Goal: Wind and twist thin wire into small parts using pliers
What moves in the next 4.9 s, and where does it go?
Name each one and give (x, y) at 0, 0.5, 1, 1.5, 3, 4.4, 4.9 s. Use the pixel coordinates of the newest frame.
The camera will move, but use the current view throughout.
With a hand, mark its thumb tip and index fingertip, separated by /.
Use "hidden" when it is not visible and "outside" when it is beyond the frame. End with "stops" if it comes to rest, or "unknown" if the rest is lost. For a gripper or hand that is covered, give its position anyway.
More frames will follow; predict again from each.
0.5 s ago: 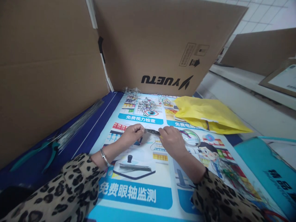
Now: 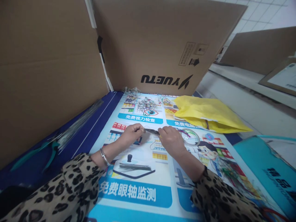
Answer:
right hand: (160, 133)/(160, 133) (155, 135)/(156, 133) (158, 135)/(158, 133) (158, 135)/(158, 133) (156, 137)/(157, 136) (155, 136)/(157, 136) (153, 134)/(155, 134)

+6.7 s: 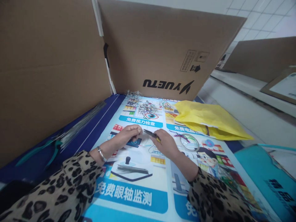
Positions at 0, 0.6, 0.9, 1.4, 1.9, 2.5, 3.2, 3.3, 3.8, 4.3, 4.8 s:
thin wire piece: (142, 130) (142, 132) (142, 132) (142, 134) (141, 134) (141, 131) (141, 138) (141, 138) (142, 139) (142, 134) (147, 135)
left hand: (141, 130)/(140, 134) (142, 133)/(139, 136) (143, 133)/(140, 136) (143, 135)/(139, 139) (143, 135)/(139, 138) (141, 130)/(139, 135) (139, 126)/(139, 128) (140, 127)/(139, 129) (140, 127)/(139, 129) (141, 129)/(141, 131) (144, 134)/(143, 137)
right hand: (152, 138)/(154, 136) (151, 140)/(151, 138) (152, 139)/(153, 138) (152, 140)/(153, 140) (152, 140)/(153, 140) (151, 139)/(153, 139) (146, 139)/(150, 137) (146, 139)/(150, 137) (147, 138)/(150, 136) (150, 136)/(154, 134) (151, 135)/(153, 133)

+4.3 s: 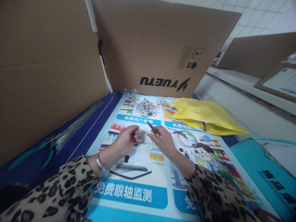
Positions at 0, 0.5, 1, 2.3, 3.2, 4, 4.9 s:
thin wire piece: (140, 132) (145, 133) (146, 133) (146, 136) (145, 136) (147, 138) (146, 136)
left hand: (139, 127)/(139, 129) (142, 132)/(141, 135) (144, 133)/(143, 137) (148, 136)/(144, 139) (144, 135)/(144, 140) (147, 138)/(146, 144) (144, 135)/(143, 140)

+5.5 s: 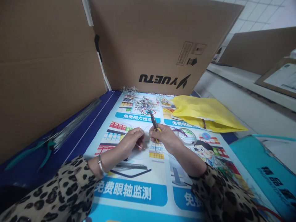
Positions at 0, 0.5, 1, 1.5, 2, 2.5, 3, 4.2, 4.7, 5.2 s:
yellow-handled pliers: (155, 126) (154, 129) (153, 129) (154, 129) (154, 128) (153, 129) (155, 128) (151, 131) stops
thin wire piece: (146, 133) (147, 134) (146, 135) (147, 136) (146, 137) (146, 136) (145, 132) (141, 130) stops
left hand: (145, 132)/(143, 137) (148, 132)/(146, 138) (148, 134)/(145, 140) (149, 136)/(144, 141) (147, 135)/(145, 141) (147, 137)/(143, 142) (143, 132)/(143, 134) (140, 129)/(139, 132) stops
right hand: (149, 133)/(151, 132) (148, 136)/(150, 135) (147, 132)/(150, 135) (147, 132)/(150, 133) (146, 132)/(149, 133) (146, 132)/(149, 134) (150, 131)/(150, 132) (157, 132)/(157, 132) stops

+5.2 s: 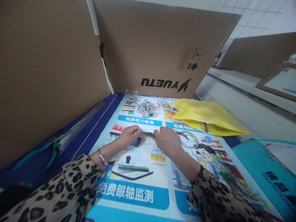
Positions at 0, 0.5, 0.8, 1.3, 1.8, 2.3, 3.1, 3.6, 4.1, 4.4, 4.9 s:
left hand: (141, 133)/(140, 135) (141, 132)/(140, 135) (141, 132)/(140, 136) (140, 134)/(143, 135) (140, 133)/(140, 136) (141, 134)/(140, 137) (142, 134)/(141, 138) (142, 132)/(142, 135) (144, 133)/(142, 138) (146, 137)/(143, 141) (146, 138)/(143, 142)

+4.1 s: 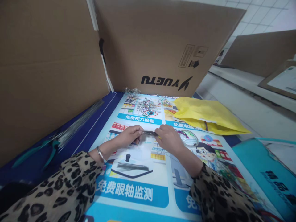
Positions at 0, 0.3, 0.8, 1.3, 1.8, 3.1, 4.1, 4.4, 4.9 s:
left hand: (144, 132)/(142, 136) (146, 135)/(143, 139) (146, 136)/(143, 140) (145, 133)/(142, 137) (143, 131)/(143, 134) (146, 134)/(146, 135) (145, 133)/(148, 129) stops
right hand: (157, 136)/(157, 134) (157, 138)/(157, 137) (156, 139)/(157, 137) (156, 137)/(157, 136) (155, 132)/(157, 135) (152, 135)/(152, 138) (150, 136)/(150, 138) (150, 135)/(150, 137) (151, 136)/(150, 135)

